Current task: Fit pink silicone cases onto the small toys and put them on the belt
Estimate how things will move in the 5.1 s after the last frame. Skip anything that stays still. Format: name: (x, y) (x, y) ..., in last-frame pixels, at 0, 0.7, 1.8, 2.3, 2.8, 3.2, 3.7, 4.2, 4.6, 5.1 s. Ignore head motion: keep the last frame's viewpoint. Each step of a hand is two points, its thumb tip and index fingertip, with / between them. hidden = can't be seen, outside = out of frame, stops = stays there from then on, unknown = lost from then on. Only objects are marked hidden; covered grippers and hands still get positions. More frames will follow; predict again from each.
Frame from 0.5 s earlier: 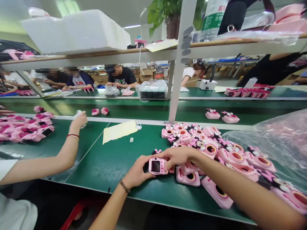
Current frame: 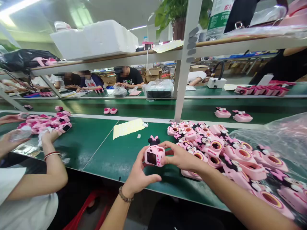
pink toy camera: (154, 157) (160, 162) hidden hidden hidden hidden hidden hidden hidden hidden
pink Minnie silicone case: (156, 152) (162, 158) (203, 109) (202, 111) (216, 113) stops
pink Minnie silicone case: (194, 157) (194, 157) (194, 157) (194, 157) (194, 157) (190, 155) (156, 153) (157, 159) (141, 157) (150, 159)
left hand: (160, 173)/(149, 148) (166, 169)/(156, 151) unknown
right hand: (160, 163)/(157, 149) (168, 165)/(169, 157) (198, 107)/(203, 109) (200, 111)/(203, 109) (229, 220)/(215, 198) (219, 194)/(211, 193) (220, 195)/(212, 195) (220, 194)/(212, 195) (220, 195)/(211, 195) (219, 199)/(213, 197)

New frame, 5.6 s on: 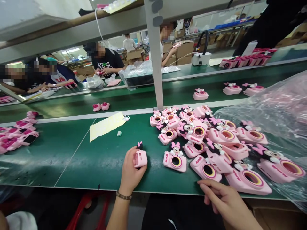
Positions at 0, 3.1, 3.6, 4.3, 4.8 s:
pink Minnie silicone case: (140, 158) (132, 160) (132, 161) (133, 162) (143, 165)
pink toy camera: (106, 106) (106, 106) (113, 105) (114, 120) (131, 175)
left hand: (144, 161)/(139, 151) (132, 166)/(123, 154) unknown
right hand: (201, 185)/(196, 184) (120, 115)/(112, 108) (113, 113)/(113, 109) (120, 125)/(120, 117) (143, 178)/(141, 163)

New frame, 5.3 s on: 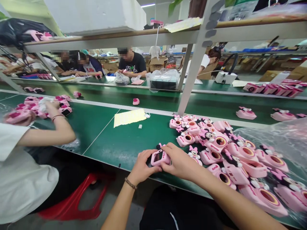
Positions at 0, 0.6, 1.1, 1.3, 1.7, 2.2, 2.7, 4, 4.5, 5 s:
pink Minnie silicone case: (161, 156) (160, 154) (164, 154) (162, 154) (164, 154) (168, 157) (186, 165) hidden (212, 107) (212, 107)
pink toy camera: (159, 158) (160, 156) (161, 158) (158, 157) (161, 158) (165, 161) (183, 169) hidden hidden hidden
pink Minnie silicone case: (176, 123) (176, 123) (176, 123) (176, 123) (176, 123) (176, 123) (176, 123) (176, 123) (176, 123) (162, 119)
left hand: (162, 169)/(158, 152) (161, 166)/(157, 151) (166, 169)/(158, 148) (166, 164)/(156, 148) (168, 163)/(158, 148) (165, 163)/(161, 148) (186, 184)/(174, 155) unknown
right hand: (163, 163)/(159, 151) (165, 163)/(159, 148) (165, 165)/(167, 155) (164, 163)/(167, 158) (166, 161)/(167, 155) (170, 162)/(169, 151) (193, 169)/(177, 160) unknown

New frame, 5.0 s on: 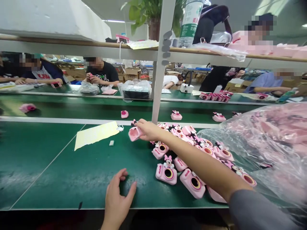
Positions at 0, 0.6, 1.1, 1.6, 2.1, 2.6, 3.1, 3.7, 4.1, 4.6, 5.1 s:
pink Minnie silicone case: (135, 133) (134, 170) hidden hidden hidden (139, 172) (143, 174) (143, 172) (144, 173) (146, 175) (145, 171)
pink toy camera: (124, 114) (124, 114) (125, 115) (126, 117) (124, 115) (129, 151) (139, 184) (139, 180) (141, 180) (143, 188) (145, 182)
left hand: (133, 182)/(125, 170) (132, 174)/(128, 162) unknown
right hand: (141, 139)/(136, 131) (131, 128)/(130, 117) (121, 112)/(127, 112) (119, 116)/(126, 114) (121, 112)/(124, 111) (135, 150)/(128, 137) (145, 191)/(144, 181) (144, 185)/(146, 176) (148, 183)/(139, 170) (148, 193)/(147, 173) (151, 184)/(152, 173)

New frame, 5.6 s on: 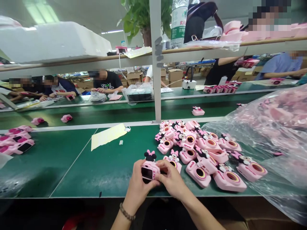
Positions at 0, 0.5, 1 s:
pink Minnie silicone case: (152, 168) (158, 168) (163, 171)
pink toy camera: (149, 172) (157, 173) (162, 175)
left hand: (155, 179)/(145, 162) (154, 178)/(153, 164) (163, 186)/(158, 166)
right hand: (155, 176)/(157, 168) (165, 175)/(166, 164) (170, 186)/(169, 164)

